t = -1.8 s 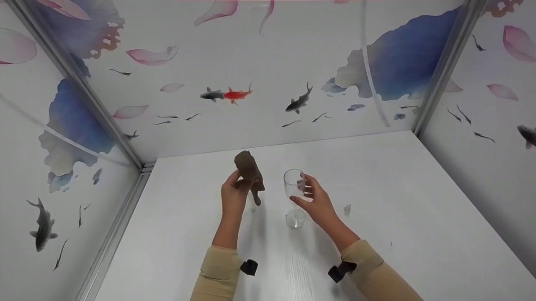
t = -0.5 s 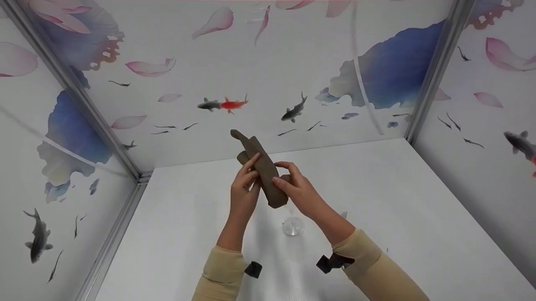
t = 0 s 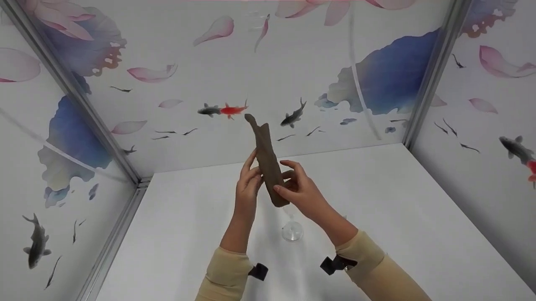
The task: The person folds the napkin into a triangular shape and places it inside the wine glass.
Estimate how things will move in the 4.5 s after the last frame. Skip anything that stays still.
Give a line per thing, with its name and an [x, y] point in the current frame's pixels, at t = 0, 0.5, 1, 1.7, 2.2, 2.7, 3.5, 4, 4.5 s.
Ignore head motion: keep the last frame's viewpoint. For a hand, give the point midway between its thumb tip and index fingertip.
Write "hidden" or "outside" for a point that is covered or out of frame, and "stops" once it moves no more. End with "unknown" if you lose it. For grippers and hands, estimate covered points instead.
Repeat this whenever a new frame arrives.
brown cloth napkin: [268, 163] [270, 143] [273, 139] [278, 141] [278, 147] [279, 148] [278, 153] [278, 160] [279, 161]
left hand: [269, 171] [274, 164] [279, 158] [288, 158] [286, 162] [286, 165] [288, 169] [286, 174] [287, 176]
right hand: [280, 175] [286, 176] [291, 173] [295, 179] [294, 183] [293, 184] [293, 177] [294, 182] [294, 184]

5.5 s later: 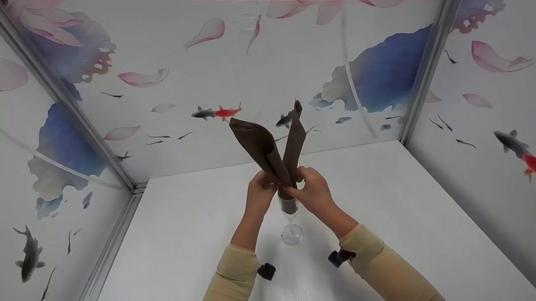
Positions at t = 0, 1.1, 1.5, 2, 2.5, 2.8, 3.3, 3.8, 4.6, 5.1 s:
left hand: [283, 177] [283, 183] [284, 184] [284, 186] [287, 195] [291, 197] [291, 199] [287, 195] [283, 190] [281, 189]

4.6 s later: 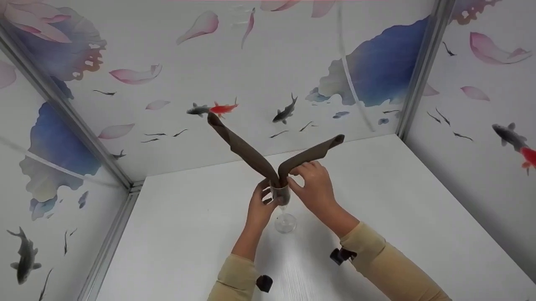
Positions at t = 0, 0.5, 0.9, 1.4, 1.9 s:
brown cloth napkin: [276, 171] [271, 170] [267, 168] [263, 171] [259, 173]
left hand: [280, 187] [278, 186] [265, 188] [249, 181] [258, 185]
right hand: [292, 177] [279, 178] [273, 180] [272, 184] [275, 186]

